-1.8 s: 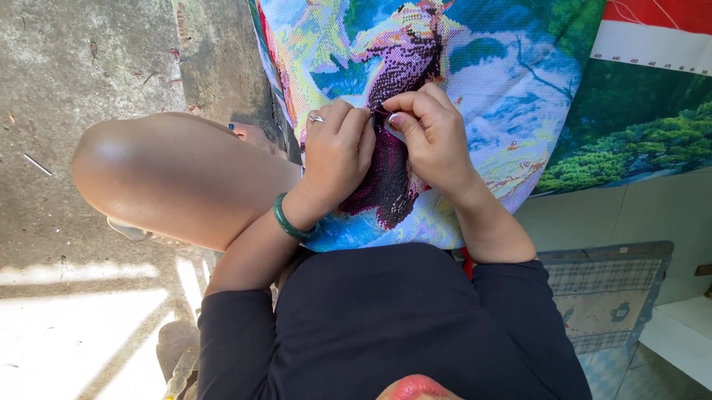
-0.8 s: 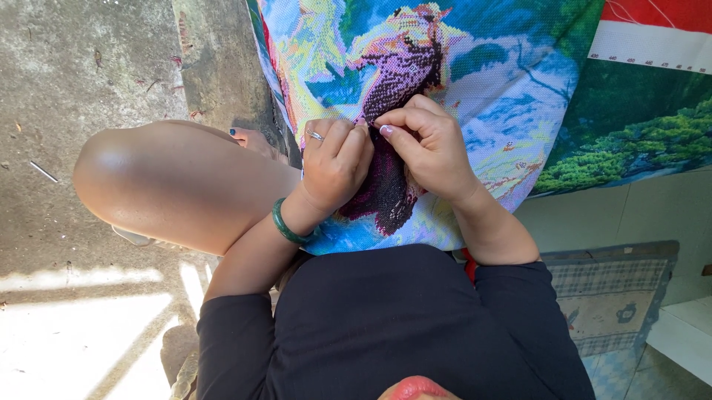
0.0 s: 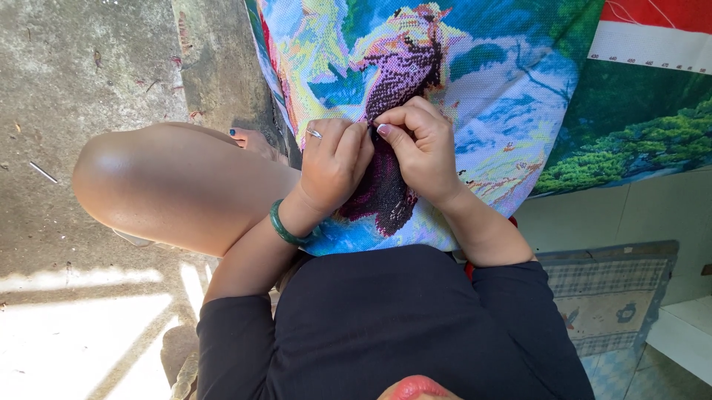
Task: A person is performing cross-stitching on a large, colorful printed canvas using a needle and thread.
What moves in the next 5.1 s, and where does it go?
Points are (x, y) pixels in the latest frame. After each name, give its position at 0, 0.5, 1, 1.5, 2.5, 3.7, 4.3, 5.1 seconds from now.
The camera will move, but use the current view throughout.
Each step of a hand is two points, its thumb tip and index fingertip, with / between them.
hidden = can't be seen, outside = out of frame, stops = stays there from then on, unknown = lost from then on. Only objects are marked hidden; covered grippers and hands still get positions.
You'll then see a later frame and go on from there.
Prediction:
needle with red thread: (372, 126) (368, 129) (394, 108) (457, 139) (375, 122) (373, 122) (472, 81) (374, 123)
left hand: (366, 129)/(362, 127) (367, 132)/(367, 130) (368, 130)/(364, 129) (367, 129)/(378, 125) (362, 127)/(364, 124) stops
right hand: (381, 121)/(376, 123) (374, 121)/(383, 118) (405, 97)/(397, 111) (489, 145)/(476, 130) (387, 121)/(378, 115) (378, 118)/(379, 119) (490, 80)/(490, 80) (382, 126)/(380, 119)

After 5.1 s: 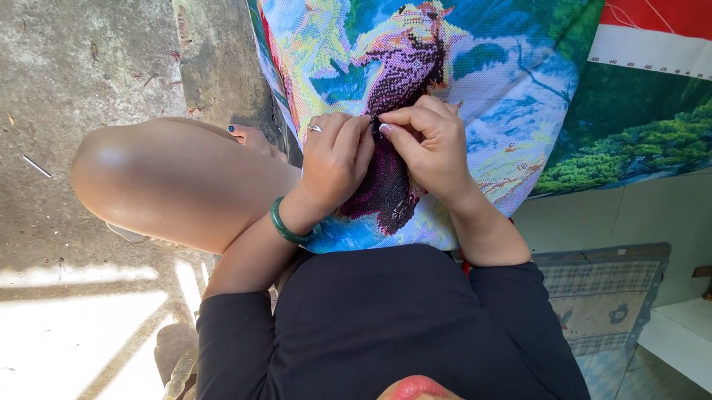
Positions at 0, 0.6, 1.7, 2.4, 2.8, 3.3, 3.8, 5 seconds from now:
needle with red thread: (376, 121) (375, 120) (374, 121) (371, 114) (478, 97) (507, 81) (503, 21) (373, 103)
left hand: (366, 124)/(368, 122) (368, 125)/(370, 122) (365, 125)/(368, 122) (378, 132)/(365, 127) (375, 115)/(343, 70) (361, 91)/(356, 87) (361, 94)/(359, 94) (355, 96)/(356, 99)
right hand: (384, 124)/(382, 117) (384, 122)/(380, 116) (380, 121)/(378, 118) (385, 97)/(376, 109) (498, 90)/(490, 95) (529, 85)/(517, 84) (509, 37)/(509, 29) (383, 104)/(378, 103)

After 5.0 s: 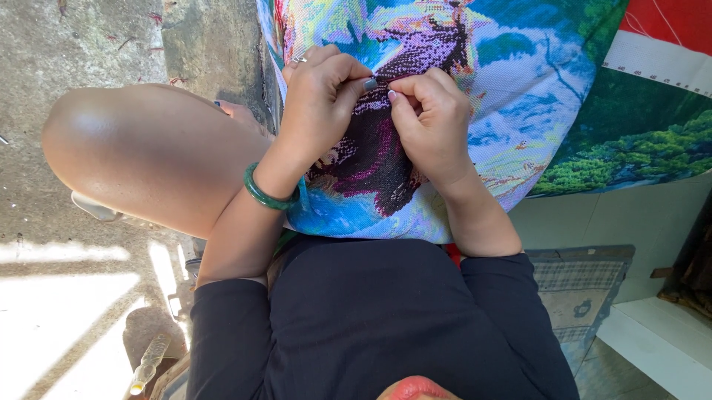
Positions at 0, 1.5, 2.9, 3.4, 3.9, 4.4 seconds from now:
needle with red thread: (385, 89) (385, 99) (382, 96) (382, 97) (383, 98) (368, 95)
left hand: (365, 81)/(366, 84) (379, 100)/(377, 93) (369, 96)/(369, 96) (370, 97)/(370, 97) (372, 100)/(374, 96) (366, 96)/(368, 101)
right hand: (395, 91)/(390, 90) (390, 94)/(390, 95) (392, 103)/(387, 98) (391, 97)/(385, 94) (392, 97)/(387, 96) (377, 83)/(373, 86)

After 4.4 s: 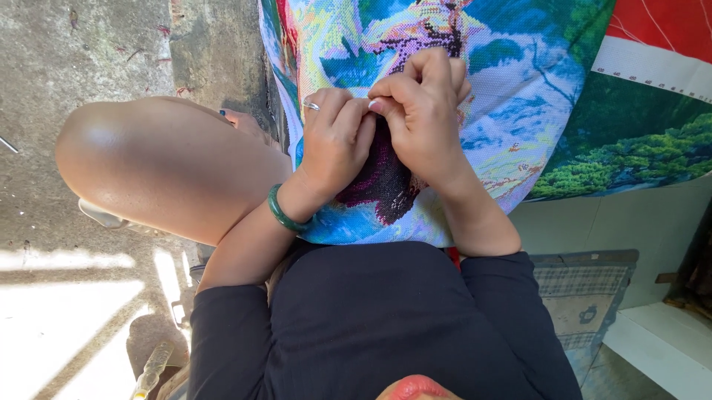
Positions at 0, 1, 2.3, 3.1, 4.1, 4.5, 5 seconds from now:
needle with red thread: (368, 102) (392, 108) (382, 110) (381, 108) (385, 107) (369, 111) (490, 91)
right hand: (377, 91)/(373, 94) (402, 110)/(397, 107) (390, 108)/(385, 107) (388, 104)/(386, 104) (389, 99)/(391, 105) (373, 100)/(369, 80) (506, 90)/(503, 94)

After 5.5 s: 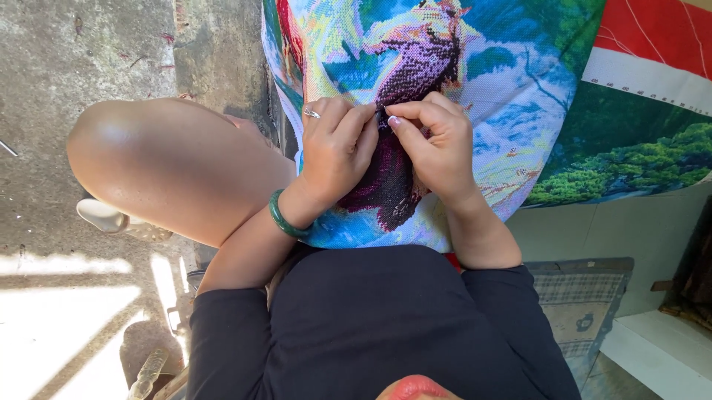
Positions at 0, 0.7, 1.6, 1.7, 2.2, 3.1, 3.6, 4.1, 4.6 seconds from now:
needle with red thread: (385, 113) (382, 113) (383, 118) (378, 114) (496, 151) (384, 113) (381, 113) (376, 123) (377, 120)
left hand: (371, 112)/(374, 111) (372, 116)/(375, 115) (371, 120)/(373, 115) (371, 117)/(375, 111) (362, 118)/(390, 96) (362, 121)/(369, 116) (371, 124)/(375, 124) (366, 126)/(372, 124) (364, 120)/(366, 119)
right hand: (393, 117)/(389, 109) (392, 114)/(384, 109) (388, 112)/(385, 110) (381, 110)/(385, 104) (506, 137)/(489, 145) (390, 116)/(385, 109) (389, 113)/(384, 108) (378, 120)/(382, 115) (378, 113)/(383, 113)

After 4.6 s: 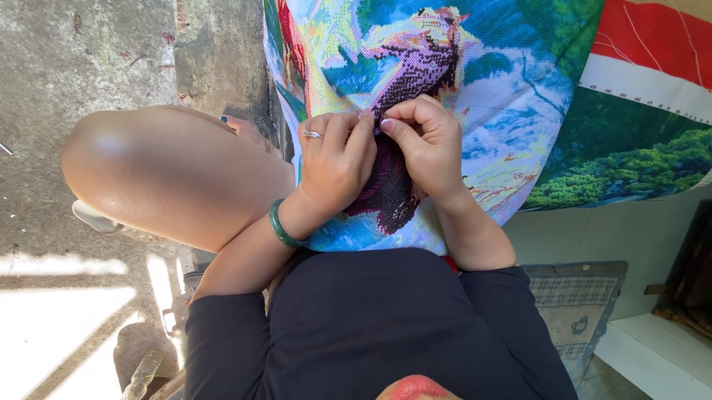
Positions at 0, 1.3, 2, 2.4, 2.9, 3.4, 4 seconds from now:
right hand: (380, 117)/(386, 116) (388, 106)/(389, 115) stops

